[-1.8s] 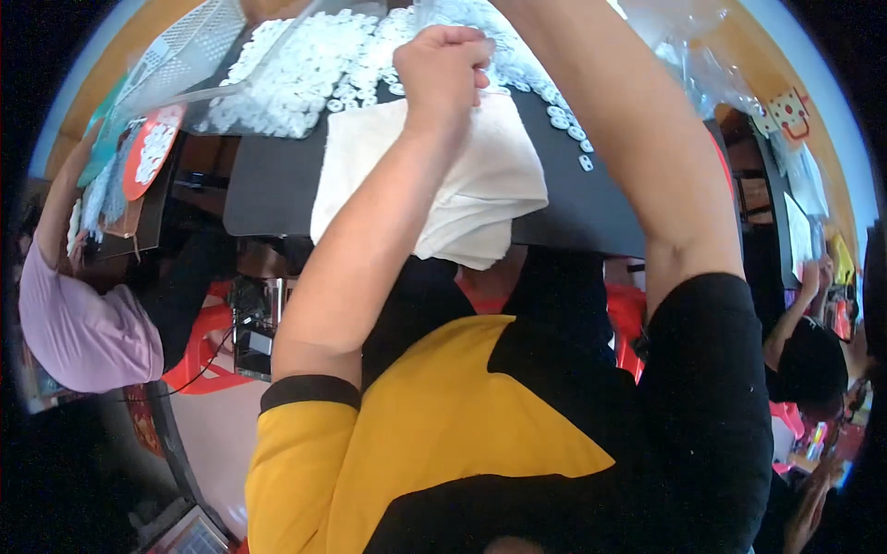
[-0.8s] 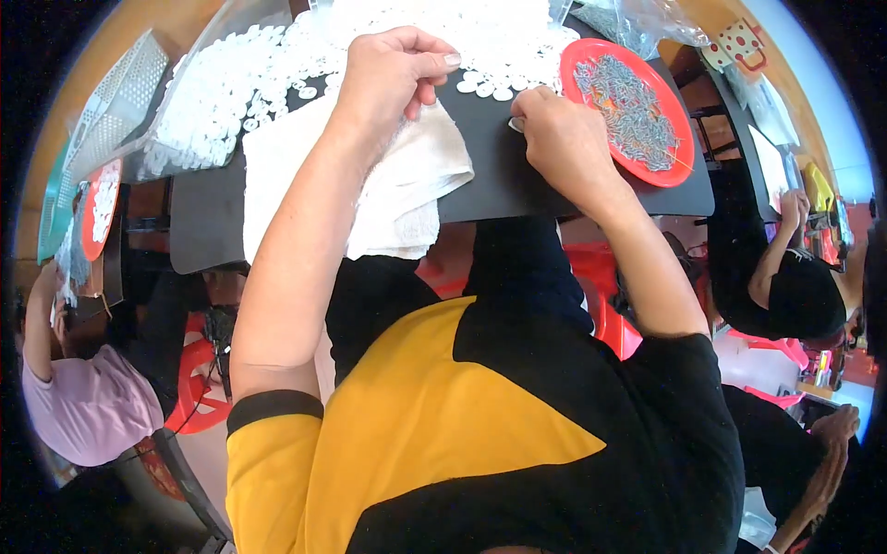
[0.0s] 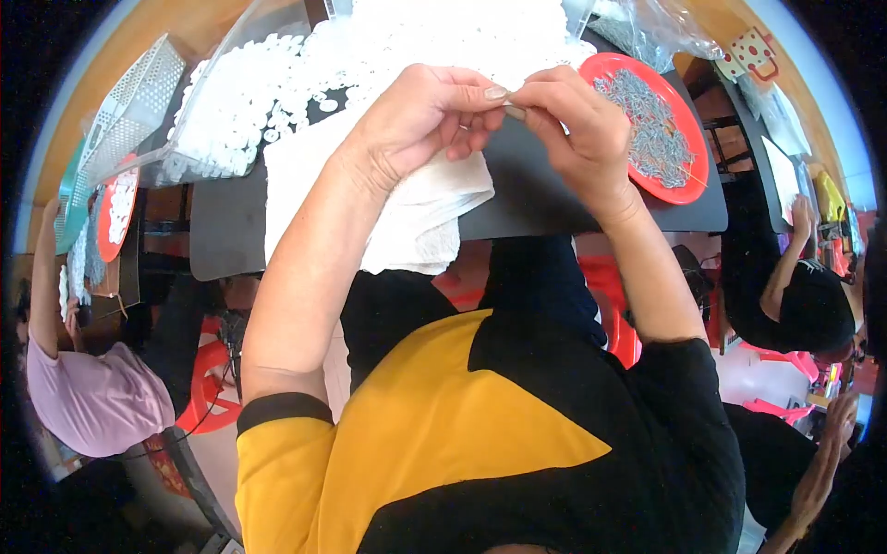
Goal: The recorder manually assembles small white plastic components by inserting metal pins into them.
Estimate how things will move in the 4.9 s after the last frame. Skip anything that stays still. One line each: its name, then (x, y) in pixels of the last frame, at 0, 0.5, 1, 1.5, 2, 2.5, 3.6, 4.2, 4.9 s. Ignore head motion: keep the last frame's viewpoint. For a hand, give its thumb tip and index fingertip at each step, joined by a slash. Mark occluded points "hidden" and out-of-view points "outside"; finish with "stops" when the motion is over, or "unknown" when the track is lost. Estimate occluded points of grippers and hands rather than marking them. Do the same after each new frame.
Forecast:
white oval plastic component: hidden hidden (594, 182) (594, 182) (594, 182) (585, 200) (559, 155) (510, 93) (508, 83)
small white plastic insert: (509, 97) (500, 91) (494, 87) (471, 81) (470, 76) hidden hidden hidden hidden
left hand: (495, 91)/(501, 106) (487, 87)/(495, 97) (481, 82)/(488, 93) (460, 68)/(466, 79) (460, 70)/(463, 81) (426, 120)/(413, 122) (528, 150)/(540, 127) (497, 88)/(502, 90) (496, 88)/(498, 82)
right hand: (530, 104)/(523, 96) (516, 99)/(515, 90) (498, 96)/(500, 75) (492, 154)/(482, 137) (615, 212)/(622, 198) (579, 227)/(596, 195) (579, 154)/(564, 162) (526, 88)/(512, 103) (532, 77)/(514, 83)

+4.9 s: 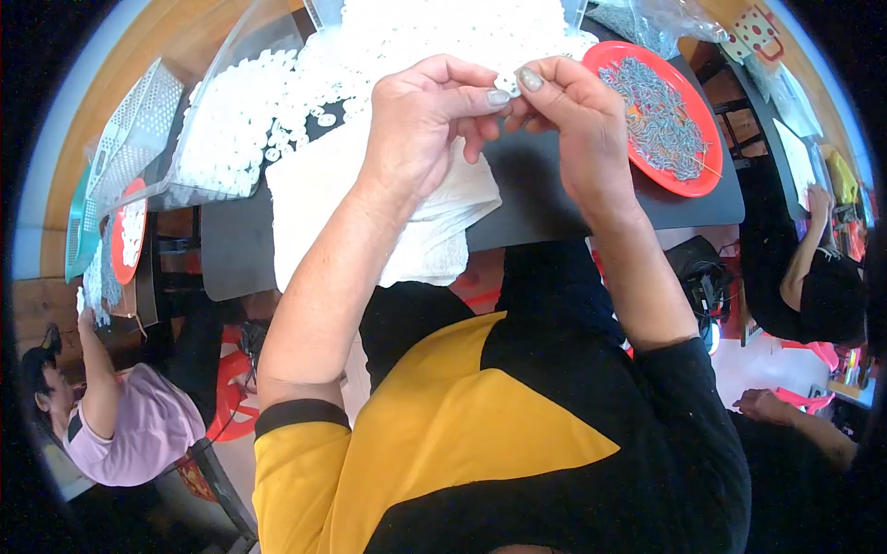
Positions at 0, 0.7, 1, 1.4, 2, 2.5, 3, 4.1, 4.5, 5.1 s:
white oval plastic component: (507, 84) (509, 82) (510, 89) (512, 96) (520, 102) (521, 111) (527, 120) (637, 142) (720, 231) (743, 211)
left hand: (495, 90)/(497, 84) (503, 92)/(503, 69) (512, 103)/(507, 81) (523, 114)/(512, 92) (525, 116)/(514, 92) (530, 127)/(517, 104) (533, 134)/(523, 116) (600, 144)/(605, 124) (680, 207)/(688, 188) (670, 209)/(683, 194)
right hand: (532, 76)/(513, 83) (533, 83)/(512, 89) (537, 86)/(518, 98) (542, 86)/(521, 103) (544, 96)/(527, 108) (546, 105)/(530, 117) (545, 114)/(533, 124) (627, 133)/(602, 138) (697, 194)/(677, 200) (727, 190)/(714, 197)

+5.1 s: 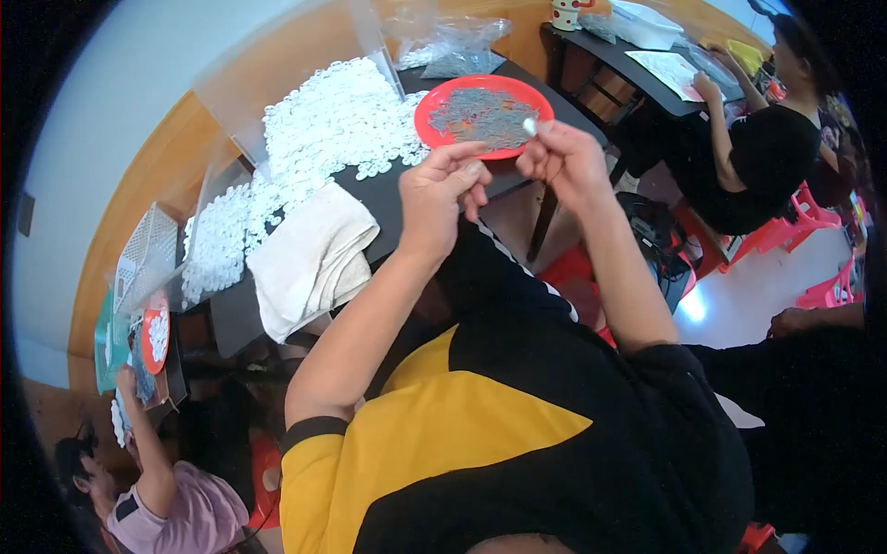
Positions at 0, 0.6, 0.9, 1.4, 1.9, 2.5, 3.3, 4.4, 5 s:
white oval plastic component: (531, 126) (563, 129) (563, 128) (566, 131) (566, 131) hidden hidden hidden hidden
white oval plastic component: hidden hidden hidden hidden hidden hidden (403, 157) (480, 169) (498, 188)
left hand: (473, 165)/(482, 151) (317, 153)/(321, 146) (316, 175)/(318, 166) (201, 186)/(201, 187) (213, 250)/(209, 241) (192, 240)/(187, 244) (393, 159)/(398, 148) (480, 183)/(474, 159) (501, 197)/(498, 177)
right hand: (543, 126)/(536, 139) (577, 124)/(586, 128) (578, 122)/(588, 125) (591, 121)/(593, 122) (548, 157)/(547, 150) (502, 178)/(502, 172) (423, 168)/(416, 162) (491, 165)/(483, 159) (503, 176)/(497, 164)

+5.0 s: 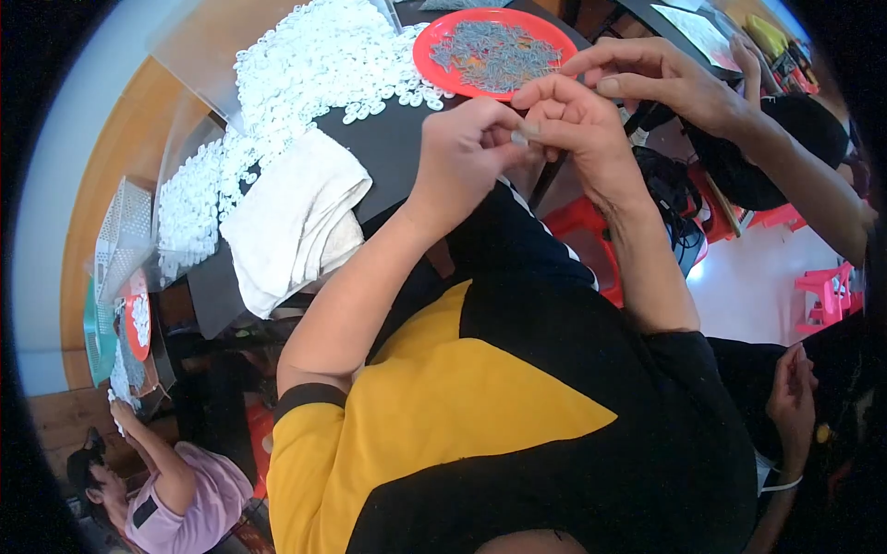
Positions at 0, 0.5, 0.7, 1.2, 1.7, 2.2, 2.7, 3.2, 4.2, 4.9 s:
white oval plastic component: (520, 137) (511, 126) (521, 133) (560, 135) (587, 136) (609, 126) (565, 139) hidden hidden hidden
left hand: (521, 147)/(519, 124) (516, 137)/(514, 121) (529, 145)/(519, 124) (570, 150)/(562, 129) (596, 154)/(590, 136) (565, 158)/(559, 132) (568, 150)/(566, 134) (585, 153)/(586, 120) (304, 165)/(303, 158) (326, 147)/(324, 141)
right hand: (528, 124)/(519, 108) (526, 121)/(515, 136) (535, 123)/(527, 135) (574, 128)/(569, 139) (605, 133)/(593, 140) (623, 123)/(616, 146) (585, 143)/(577, 138) (622, 123)/(615, 124) (415, 157)/(409, 149) (811, 172)/(783, 98)

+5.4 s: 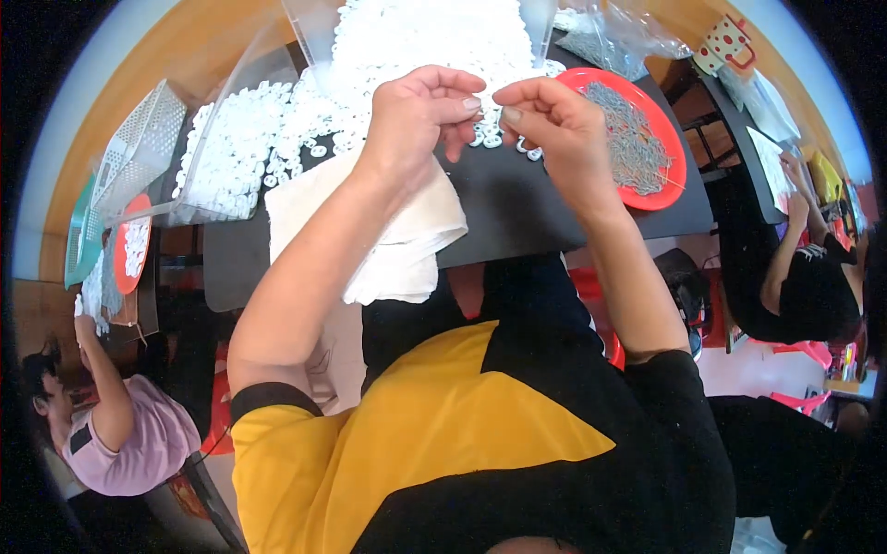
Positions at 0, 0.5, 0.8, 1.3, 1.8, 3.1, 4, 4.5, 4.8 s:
small white plastic insert: (480, 111) (476, 106) (472, 91) (450, 90) (455, 96) (469, 105) stops
small metal pin: hidden hidden hidden hidden hidden hidden hidden (616, 119) (600, 109)
left hand: (472, 103)/(479, 93) (470, 102)/(471, 92) (461, 89)/(467, 96) (444, 80)/(449, 88) (446, 93)/(454, 93) (462, 102)/(467, 104) stops
right hand: (508, 112)/(498, 102) (490, 101)/(483, 104) (480, 88)/(474, 93) (545, 116)/(546, 107) (595, 131)/(595, 119) (608, 113)/(607, 108) (622, 112)/(622, 112) (622, 124)/(614, 116) (610, 115)/(603, 108)

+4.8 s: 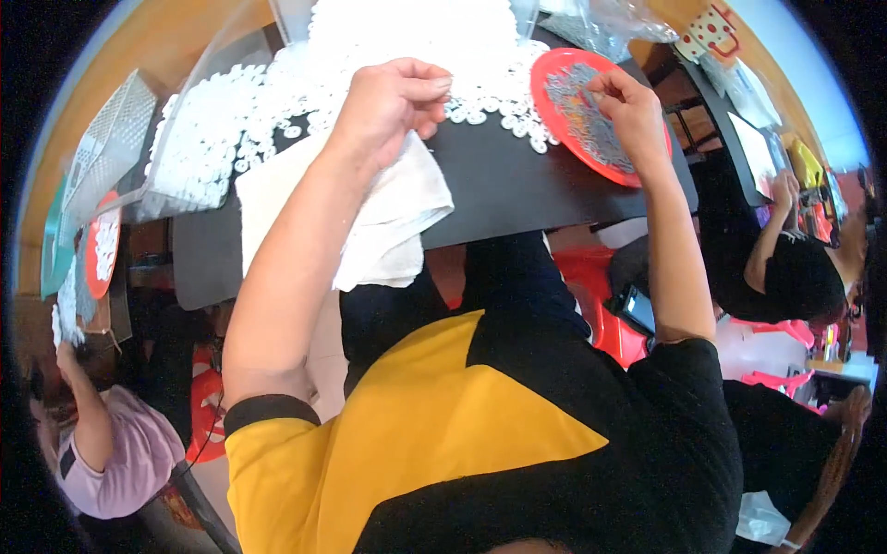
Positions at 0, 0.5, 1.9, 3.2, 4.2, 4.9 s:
small white plastic insert: (450, 86) (439, 71) hidden (465, 89) (409, 86) (407, 84)
small metal pin: (586, 89) (445, 59) (450, 77) (468, 86) hidden hidden
left hand: (447, 81)/(447, 83) (432, 66)/(434, 69) (441, 77)/(444, 87) (458, 84)/(453, 99) (404, 36)/(441, 57) (361, 25)/(428, 41)
right hand: (597, 95)/(589, 88) (455, 61)/(440, 50) (460, 72)/(448, 51) (479, 83)/(477, 56) (450, 55)/(445, 48) (414, 80)/(410, 74)

